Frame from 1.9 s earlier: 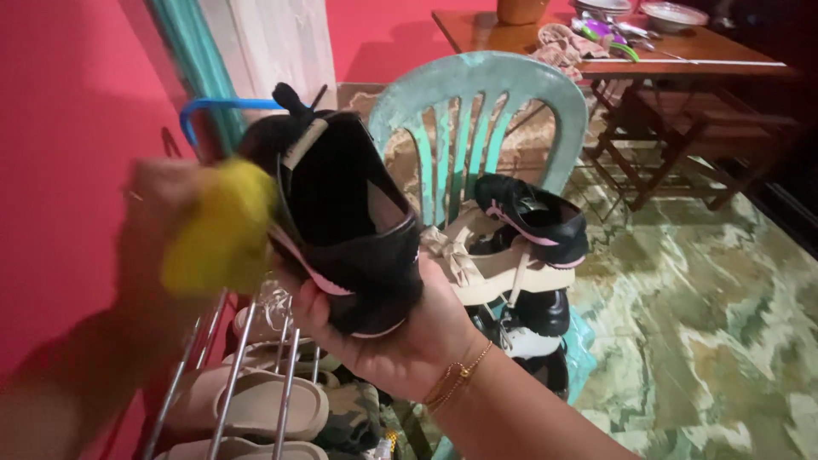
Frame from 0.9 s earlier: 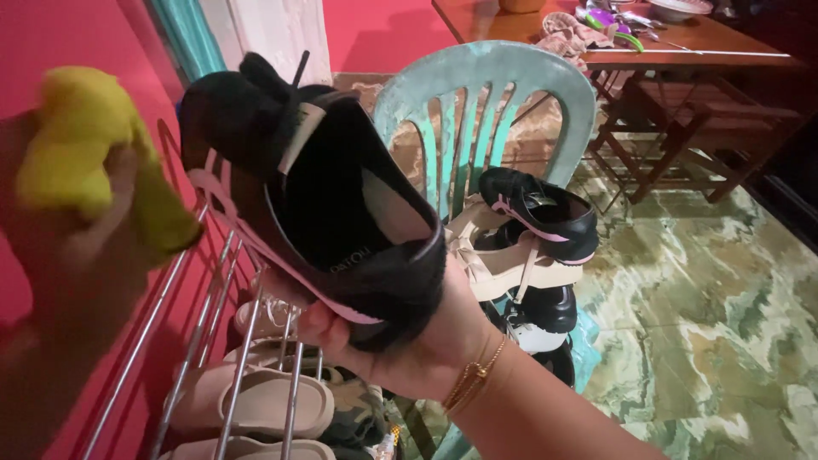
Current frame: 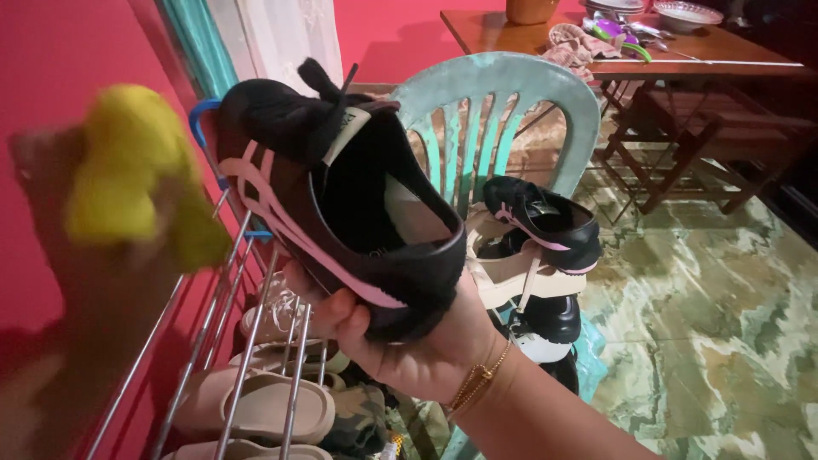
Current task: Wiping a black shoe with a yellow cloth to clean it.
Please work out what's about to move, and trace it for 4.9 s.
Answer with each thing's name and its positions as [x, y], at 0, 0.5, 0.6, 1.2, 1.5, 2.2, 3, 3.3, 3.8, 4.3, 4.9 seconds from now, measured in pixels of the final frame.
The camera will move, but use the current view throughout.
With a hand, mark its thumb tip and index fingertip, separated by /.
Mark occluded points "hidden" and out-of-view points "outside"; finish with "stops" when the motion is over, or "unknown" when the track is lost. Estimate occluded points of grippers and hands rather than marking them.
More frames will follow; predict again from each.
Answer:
black sneaker with pink stripes: [343, 204] [372, 202] [354, 208] [376, 212] [360, 238] [362, 256] [353, 282] [350, 296] [333, 315] [315, 327] [320, 320]
yellow cloth: [138, 176] [202, 233] [222, 239] [196, 164] [209, 181] [240, 236] [237, 208] [243, 218] [240, 211] [253, 222] [232, 211]
left hand: [174, 182]/[97, 140] [249, 227]/[182, 172] [278, 228]/[211, 181] [216, 176]/[170, 142] [214, 200]/[198, 161] [264, 266]/[255, 190] [229, 216]/[241, 167] [254, 238]/[272, 182] [233, 238]/[268, 181] [215, 258]/[258, 184] [201, 250]/[232, 171]
right hand: [391, 222]/[292, 236] [410, 221]/[312, 218] [401, 226]/[303, 238] [407, 241]/[317, 239] [398, 258]/[310, 272] [408, 271]/[331, 296] [409, 269]/[333, 322] [405, 277]/[351, 322] [386, 282]/[348, 317] [351, 316]/[333, 325] [344, 332]/[350, 321]

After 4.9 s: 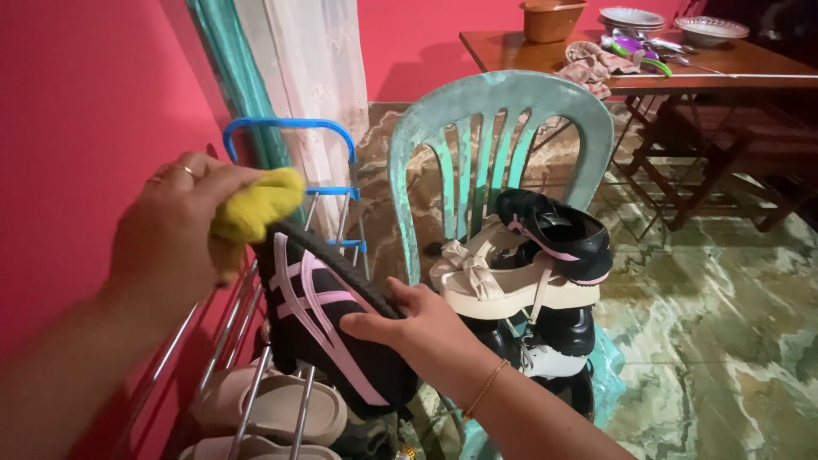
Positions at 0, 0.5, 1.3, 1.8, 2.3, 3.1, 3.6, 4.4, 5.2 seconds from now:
black sneaker with pink stripes: [332, 313] [330, 310] [342, 293] [346, 297] [344, 285] [348, 281] [342, 288] [361, 276] [333, 299]
yellow cloth: [256, 211] [252, 218] [237, 223] [250, 228] [261, 219] [268, 214] [240, 199] [339, 317] [263, 209]
left hand: [227, 246]/[257, 175] [226, 264]/[231, 192] [218, 248]/[228, 202] [221, 259]/[244, 199] [229, 259]/[248, 186] [229, 238]/[269, 182] [222, 221]/[241, 169] [309, 337]/[364, 280] [248, 179]/[272, 187]
right hand: [354, 323]/[361, 316] [352, 317]/[351, 310] [364, 311]/[374, 286] [366, 317]/[390, 282] [363, 294]/[372, 272] [377, 290]/[382, 275] [368, 298]/[375, 278] [392, 299]/[392, 281] [386, 268]/[355, 300]

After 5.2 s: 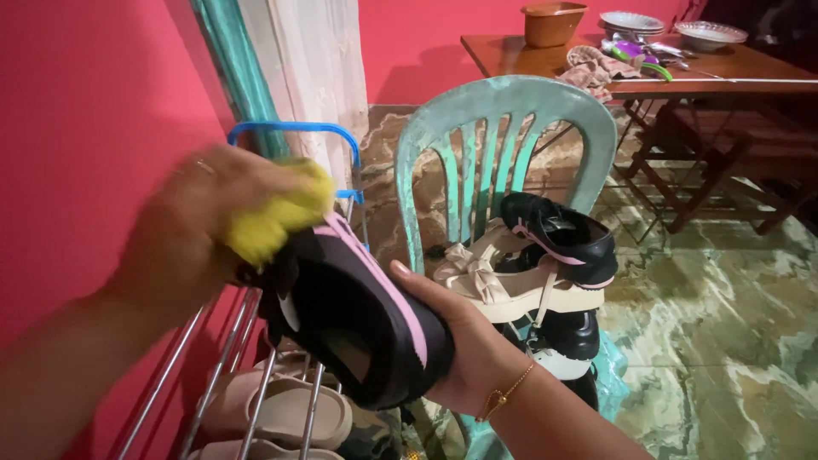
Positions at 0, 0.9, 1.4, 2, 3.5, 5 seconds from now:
black sneaker with pink stripes: [348, 300] [401, 209] [392, 217] [416, 175] [402, 187] [339, 291]
yellow cloth: [279, 211] [274, 236] [281, 277] [286, 204] [230, 217] [303, 299]
left hand: [265, 181]/[287, 189] [266, 250]/[270, 212] [258, 312]/[284, 245] [281, 234]/[275, 160] [239, 234]/[233, 175] [322, 297]/[336, 270]
right hand: [401, 270]/[369, 302] [436, 229]/[361, 230] [429, 212]/[387, 223] [359, 238]/[385, 212] [383, 210]/[388, 190] [370, 274]/[365, 257]

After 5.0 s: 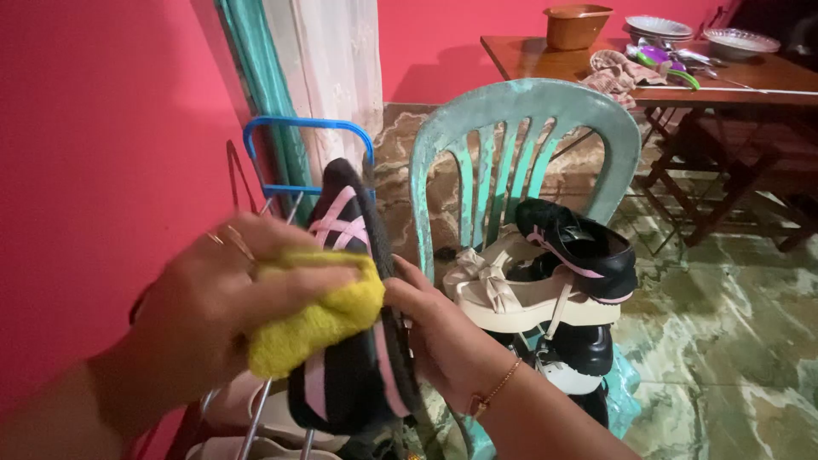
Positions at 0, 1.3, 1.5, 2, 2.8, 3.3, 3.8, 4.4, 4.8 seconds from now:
black sneaker with pink stripes: [350, 300] [373, 335] [363, 321] [371, 316] [407, 285] [426, 262] [413, 298] [422, 262] [405, 259]
yellow cloth: [314, 310] [329, 284] [252, 212] [236, 193] [267, 207] [320, 255] [290, 218] [336, 277] [334, 258]
left hand: [333, 309]/[350, 281] [323, 285]/[362, 256] [234, 221]/[260, 183] [217, 210]/[243, 158] [256, 239]/[276, 162] [329, 290]/[342, 217] [243, 261]/[285, 173] [315, 297]/[348, 237] [273, 296]/[332, 217]
right hand: [384, 286]/[377, 264] [404, 311]/[357, 292] [402, 301]/[372, 311] [414, 294]/[377, 312] [470, 262]/[414, 267] [506, 204]/[377, 230] [453, 233]/[374, 263] [455, 227]/[411, 244] [434, 210]/[371, 237]

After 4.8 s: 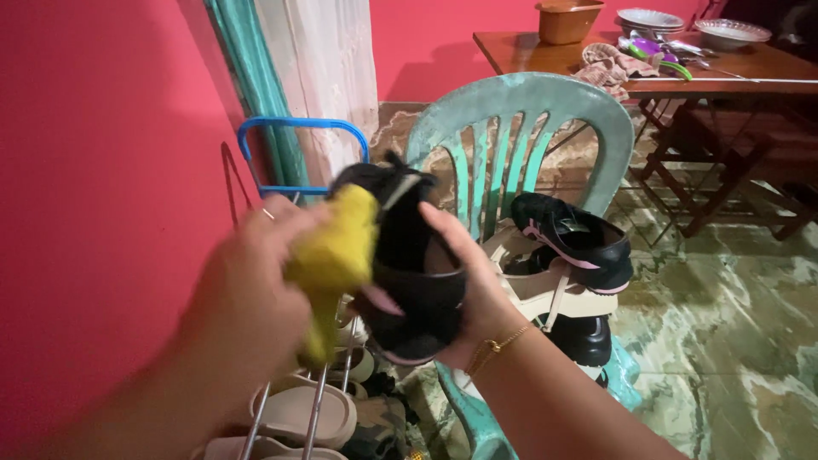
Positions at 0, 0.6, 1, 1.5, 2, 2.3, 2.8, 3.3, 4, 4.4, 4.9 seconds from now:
black sneaker with pink stripes: [403, 256] [423, 231] [423, 243] [407, 259] [402, 260] [406, 258] [417, 246] [419, 244] [398, 259] [418, 272] [413, 292]
yellow cloth: [332, 256] [379, 311] [352, 289] [328, 259] [307, 241] [297, 227] [310, 229] [321, 232] [287, 238] [336, 249] [307, 242]
left hand: [272, 294]/[329, 215] [336, 355]/[396, 258] [341, 329]/[376, 240] [316, 287]/[341, 218] [264, 267]/[307, 192] [272, 264]/[296, 181] [283, 261]/[322, 196] [318, 245]/[339, 199] [271, 248]/[299, 192] [347, 251]/[354, 216] [317, 238]/[324, 202]
right hand: [431, 207]/[368, 235] [451, 204]/[410, 227] [446, 198]/[398, 221] [435, 207]/[383, 232] [429, 206]/[372, 219] [437, 210]/[363, 218] [455, 194]/[378, 205] [455, 196]/[374, 214] [430, 206]/[367, 216] [442, 216]/[378, 235] [447, 247]/[375, 257]

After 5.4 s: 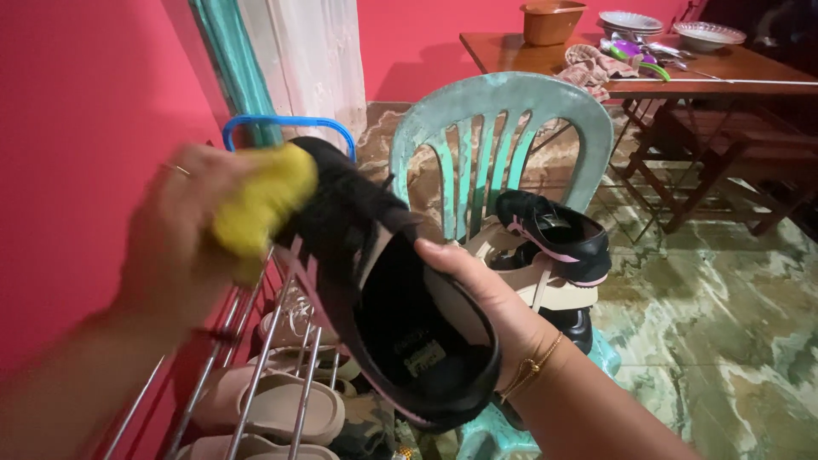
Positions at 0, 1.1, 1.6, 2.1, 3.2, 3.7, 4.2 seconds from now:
black sneaker with pink stripes: [381, 281] [377, 314] [390, 338] [386, 315] [360, 305] [371, 289] [389, 210]
yellow cloth: [262, 202] [335, 237] [361, 277] [362, 268] [269, 187] [306, 214] [333, 202]
left hand: [268, 220]/[276, 160] [339, 259]/[377, 204] [343, 285]/[391, 254] [344, 264]/[395, 241] [248, 195]/[263, 161] [291, 232]/[318, 186] [307, 229]/[322, 150]
right hand: [430, 247]/[390, 270] [399, 280]/[372, 244] [394, 306]/[362, 266] [402, 295]/[374, 249] [378, 298]/[384, 255] [384, 273]/[381, 256] [388, 212]/[442, 208]

